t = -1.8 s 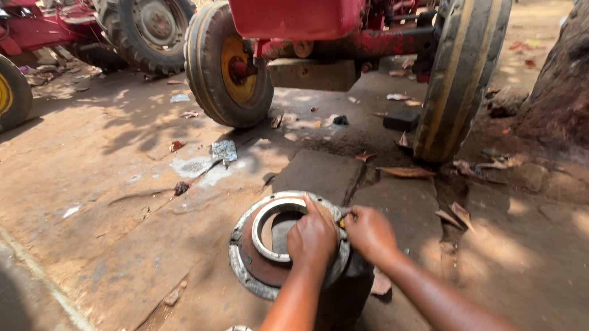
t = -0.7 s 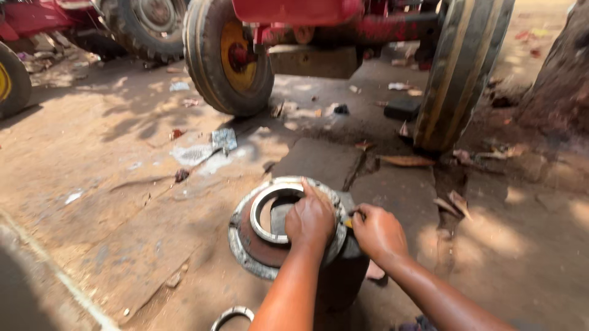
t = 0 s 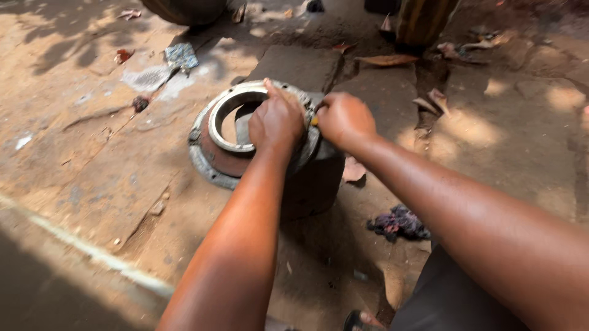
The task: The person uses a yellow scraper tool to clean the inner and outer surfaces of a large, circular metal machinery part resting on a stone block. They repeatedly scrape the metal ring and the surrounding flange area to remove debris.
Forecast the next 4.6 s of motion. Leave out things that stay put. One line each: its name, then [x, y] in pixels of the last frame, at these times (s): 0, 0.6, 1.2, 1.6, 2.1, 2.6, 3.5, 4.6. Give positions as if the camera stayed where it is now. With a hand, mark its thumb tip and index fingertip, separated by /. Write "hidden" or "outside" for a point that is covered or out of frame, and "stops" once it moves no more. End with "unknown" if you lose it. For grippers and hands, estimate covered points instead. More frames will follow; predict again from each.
right hand: [323, 116]/[321, 112] [325, 115]/[331, 108] [312, 125]/[308, 117] [316, 115]/[313, 106] [306, 116]/[304, 110] [310, 131]/[304, 121] [306, 114]/[311, 113] [305, 113]/[308, 109]

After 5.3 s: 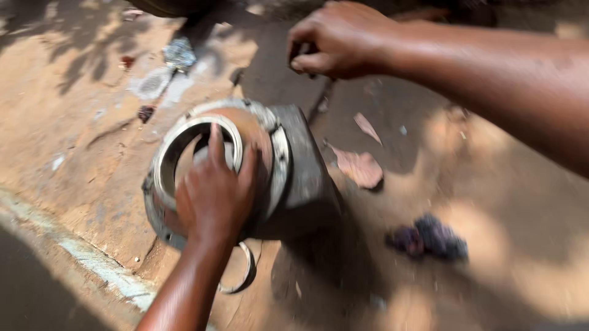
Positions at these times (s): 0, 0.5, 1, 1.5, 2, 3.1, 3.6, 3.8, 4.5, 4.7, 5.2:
yellow scraper: hidden hidden hidden hidden [273, 138] hidden [253, 119] [260, 135] [260, 126] [260, 125] [259, 119]
circular flanged metal housing: [215, 172] [240, 141] [214, 154] [220, 176] [210, 172] [201, 171] [206, 173] [205, 171] [207, 170] [205, 175] [200, 170]
left hand: [250, 145]/[206, 122] [281, 133]/[261, 145] [263, 132]/[243, 154] [264, 142]/[246, 163] [244, 133]/[234, 152] [230, 131]/[232, 150] [232, 132]/[234, 153] [232, 131]/[235, 153] [230, 130]/[234, 151] [230, 132]/[234, 157] [221, 128]/[228, 150]
right hand: [292, 71]/[291, 62] [274, 44]/[263, 41] [245, 96]/[236, 90] [264, 151]/[268, 139] [253, 134]/[262, 126] [248, 133]/[253, 124] [238, 134]/[251, 127] [242, 138]/[252, 131] [246, 140]/[257, 132] [247, 136]/[256, 129] [251, 132]/[257, 127]

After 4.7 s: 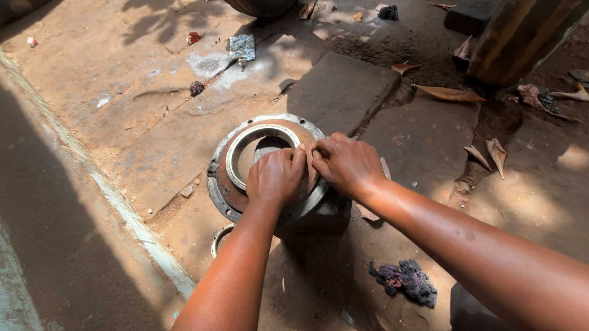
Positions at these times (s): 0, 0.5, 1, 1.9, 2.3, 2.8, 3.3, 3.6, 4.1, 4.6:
yellow scraper: [325, 148] [326, 144] [333, 149] [341, 156] [344, 159] [333, 140] [332, 136] [337, 136] [338, 122] [329, 147]
right hand: [313, 154]/[320, 151] [316, 152]/[321, 148] [324, 148]/[332, 149] [323, 158]/[327, 150] [335, 168]/[332, 148] [339, 146]/[341, 140] [326, 138]/[331, 137] [333, 139]/[332, 132] [334, 126]/[333, 129] [328, 143]/[329, 139]

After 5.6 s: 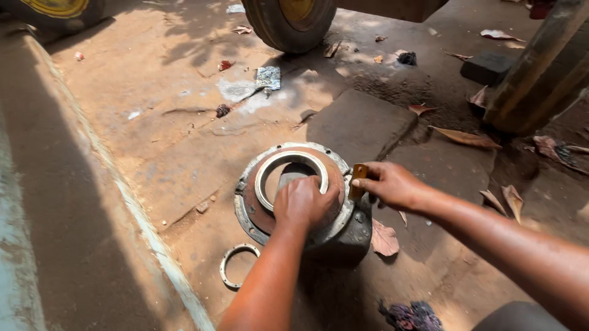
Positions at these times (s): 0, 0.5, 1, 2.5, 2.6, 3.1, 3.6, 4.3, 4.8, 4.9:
yellow scraper: [358, 181] [368, 153] [358, 167] [377, 151] [361, 174] [373, 148] [359, 174] [367, 157] [360, 181] [364, 182]
circular flanged metal housing: [294, 195] [293, 186] stops
right hand: [355, 172]/[352, 168] [359, 159]/[358, 156] [357, 166]/[355, 163] [370, 159]/[368, 167] [360, 166]/[358, 163] [368, 157]/[366, 166] [357, 171]/[358, 175] [361, 158]/[362, 160] [358, 176]/[366, 171] [354, 171]/[372, 171]

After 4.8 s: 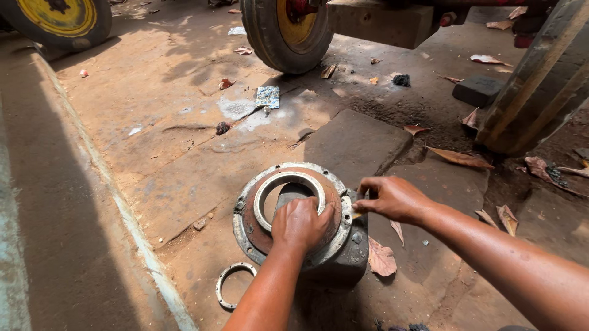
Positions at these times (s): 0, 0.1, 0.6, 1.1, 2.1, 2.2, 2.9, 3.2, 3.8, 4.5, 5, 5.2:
yellow scraper: [357, 212] [361, 213] [361, 205] [353, 217] [356, 208] [345, 226] [354, 213] [347, 226] [348, 218] [346, 215] [349, 224] [350, 223]
right hand: [355, 207]/[363, 202] [351, 203]/[369, 202] [346, 182]/[360, 191] [343, 195]/[350, 194] [343, 195]/[348, 199] [336, 202]/[343, 201] [346, 196]/[355, 203] [340, 200]/[346, 203] [339, 203]/[348, 209] [343, 206]/[349, 204] [344, 207]/[350, 206] [346, 215]/[348, 207]

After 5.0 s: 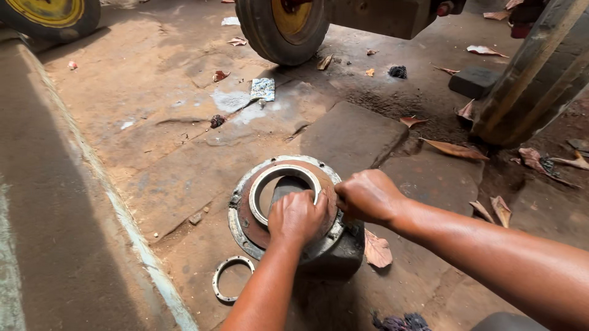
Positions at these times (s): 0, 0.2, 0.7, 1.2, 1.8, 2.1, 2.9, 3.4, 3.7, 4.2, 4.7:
yellow scraper: [347, 217] [348, 216] [347, 212] [345, 208] [344, 205] [346, 203] [344, 202] [348, 208] [351, 213] [347, 204] [344, 206]
circular flanged metal housing: [287, 209] [290, 209] [292, 207] [289, 209] [287, 209] [288, 210] [285, 209] [286, 213] [290, 210] [288, 207] [288, 197]
right hand: [342, 200]/[348, 199] [344, 208]/[346, 200] [342, 209]/[341, 199] [336, 185]/[345, 186] [334, 190]/[344, 191] [338, 183]/[346, 185] [335, 189]/[344, 190] [335, 187]/[345, 188] [340, 193]/[350, 192] [330, 188]/[341, 190] [332, 193]/[346, 192]

